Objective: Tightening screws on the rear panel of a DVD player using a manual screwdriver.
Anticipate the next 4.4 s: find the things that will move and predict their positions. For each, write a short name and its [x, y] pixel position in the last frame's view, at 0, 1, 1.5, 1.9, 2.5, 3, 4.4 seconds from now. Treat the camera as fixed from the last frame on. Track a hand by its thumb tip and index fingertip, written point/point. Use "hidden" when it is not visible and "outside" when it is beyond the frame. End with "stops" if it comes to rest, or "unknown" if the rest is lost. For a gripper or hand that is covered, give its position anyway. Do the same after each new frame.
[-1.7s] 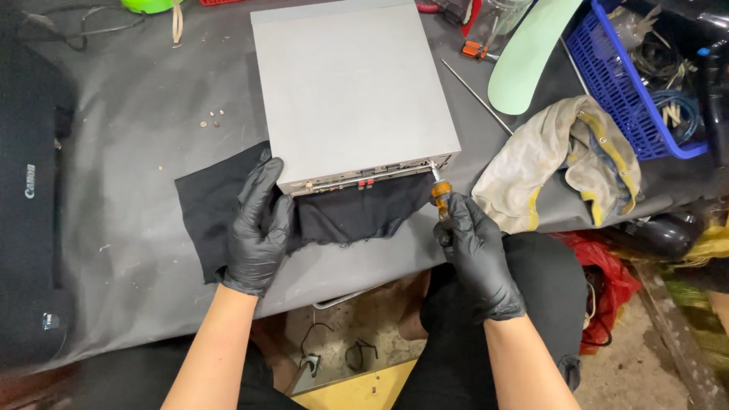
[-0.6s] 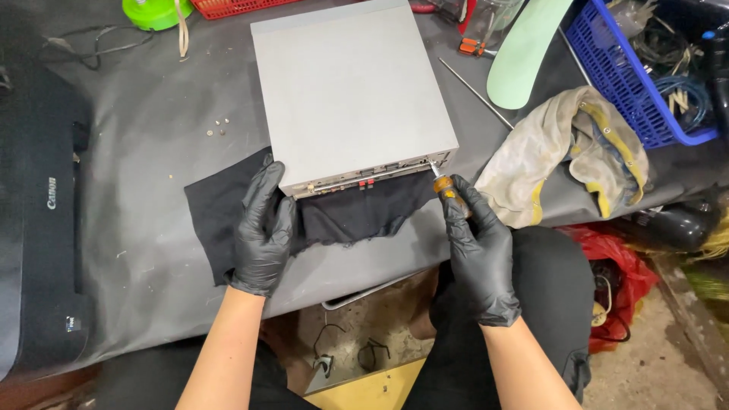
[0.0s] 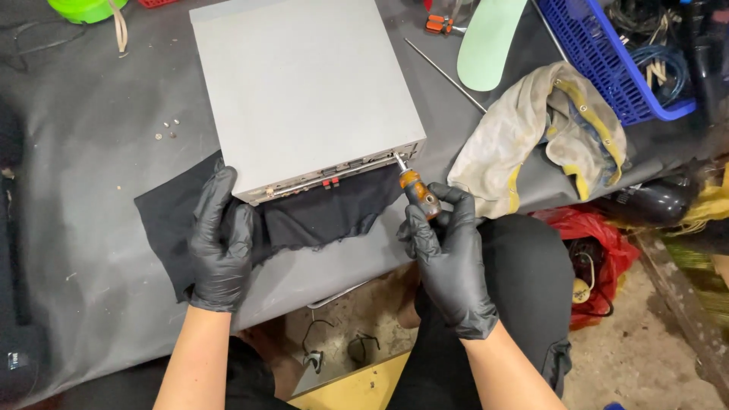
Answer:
left hand: [242, 208]/[225, 176] [243, 210]/[226, 177] [243, 209]/[223, 176] [242, 208]/[224, 175] [242, 210]/[223, 176] [242, 210]/[223, 176] [222, 204]/[225, 199]
right hand: [413, 207]/[427, 195] [414, 210]/[427, 193] [417, 209]/[436, 175] [406, 207]/[418, 184] [404, 217]/[418, 187] [401, 220]/[426, 178] [402, 219]/[428, 194]

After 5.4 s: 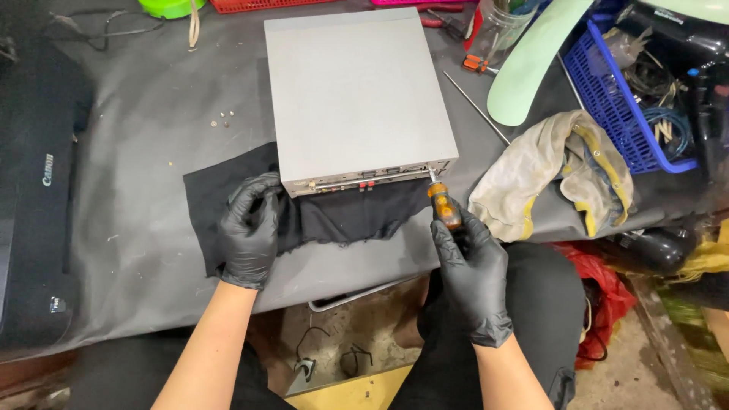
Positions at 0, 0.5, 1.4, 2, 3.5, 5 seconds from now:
left hand: [272, 188]/[274, 186] [273, 189]/[277, 185] [272, 189]/[277, 179] [272, 191]/[277, 181] [296, 198]/[301, 175] [297, 199]/[301, 175]
right hand: [434, 224]/[452, 204] [445, 219]/[457, 199] [443, 219]/[468, 189] [453, 209]/[466, 193] [441, 219]/[455, 198] [443, 212]/[471, 182]

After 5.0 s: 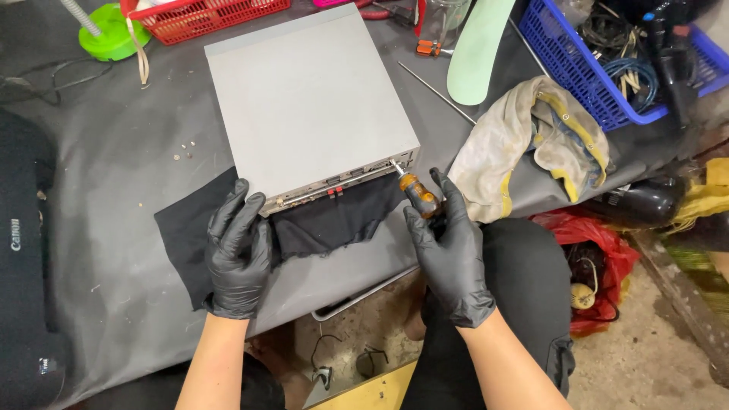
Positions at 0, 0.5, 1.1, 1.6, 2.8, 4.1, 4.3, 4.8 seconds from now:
stubby amber-handled screwdriver: [411, 186] [407, 185] [406, 184] [410, 184] [410, 178] [404, 174] [403, 178] [399, 171]
left hand: [262, 221]/[260, 196] [262, 220]/[260, 196] [260, 222]/[258, 198] [259, 223]/[258, 197] [386, 98]/[389, 59] [417, 107]/[389, 99] [419, 107]/[391, 100] [422, 119]/[392, 100]
right hand: [408, 209]/[433, 172] [417, 197]/[414, 199] [399, 205]/[414, 187] [413, 200]/[427, 174] [408, 200]/[424, 180] [426, 182]/[407, 166] [388, 189]/[404, 169] [410, 169]/[399, 183]

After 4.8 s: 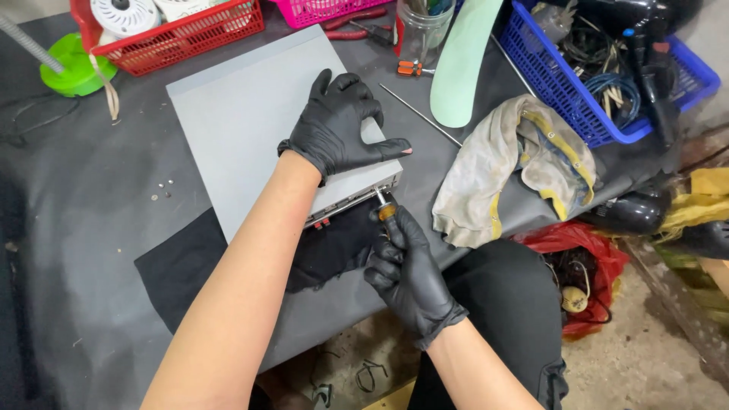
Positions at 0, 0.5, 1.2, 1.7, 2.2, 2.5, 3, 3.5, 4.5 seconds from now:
right hand: [397, 208]/[386, 225] [395, 226]/[391, 232] [391, 229]/[392, 229] [410, 208]/[399, 236] [388, 229]/[386, 223] [391, 214]/[390, 221] [375, 233]/[388, 222] [387, 220]/[386, 224] [384, 221]/[385, 227]

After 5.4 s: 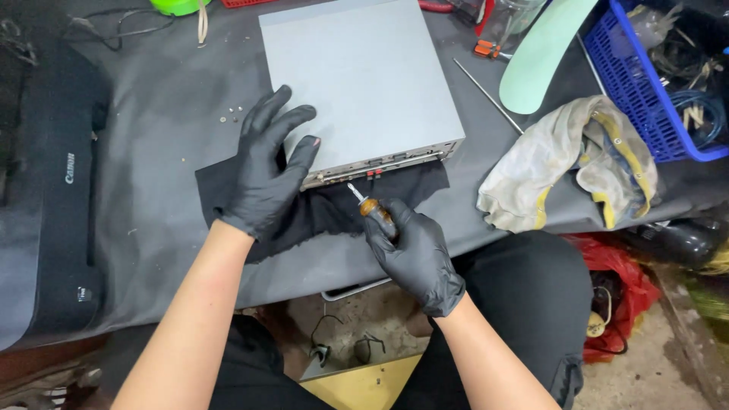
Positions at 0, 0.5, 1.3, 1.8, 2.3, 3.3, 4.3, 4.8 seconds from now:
stubby amber-handled screwdriver: [370, 208] [341, 196] [343, 196] [333, 197] [330, 196] [453, 167] [447, 174] [446, 171]
left hand: [313, 138]/[312, 109] [306, 149]/[298, 113] [310, 146]/[301, 117] [297, 141]/[300, 121] [296, 140]/[300, 120] [313, 149]/[303, 118] [318, 148]/[309, 122] [317, 148]/[311, 127]
right hand: [370, 223]/[375, 213] [340, 209]/[339, 195] [347, 210]/[344, 197] [323, 206]/[343, 199] [320, 208]/[341, 200] [439, 183]/[454, 161] stops

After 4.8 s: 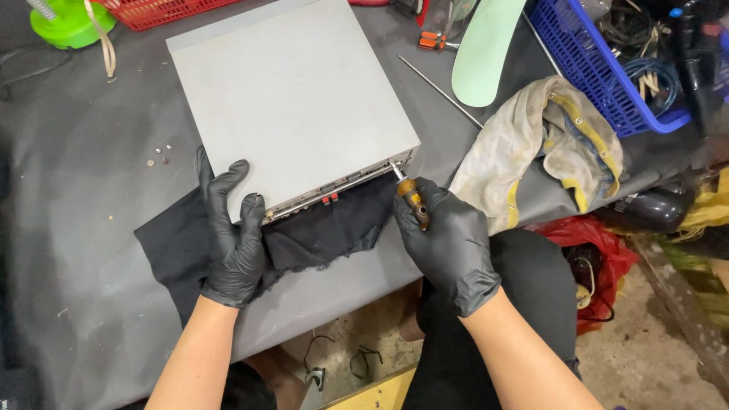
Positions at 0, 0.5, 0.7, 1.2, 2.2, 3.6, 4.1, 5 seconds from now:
stubby amber-handled screwdriver: [408, 190] [411, 188] [410, 186] [402, 195] [390, 196] [380, 202] [376, 196] [418, 182]
right hand: [398, 203]/[410, 181] [399, 196]/[416, 176] [395, 193]/[406, 184] [383, 208]/[394, 190] [376, 209]/[393, 188] [370, 214]/[384, 196] [374, 195]/[387, 225] [412, 191]/[415, 185]

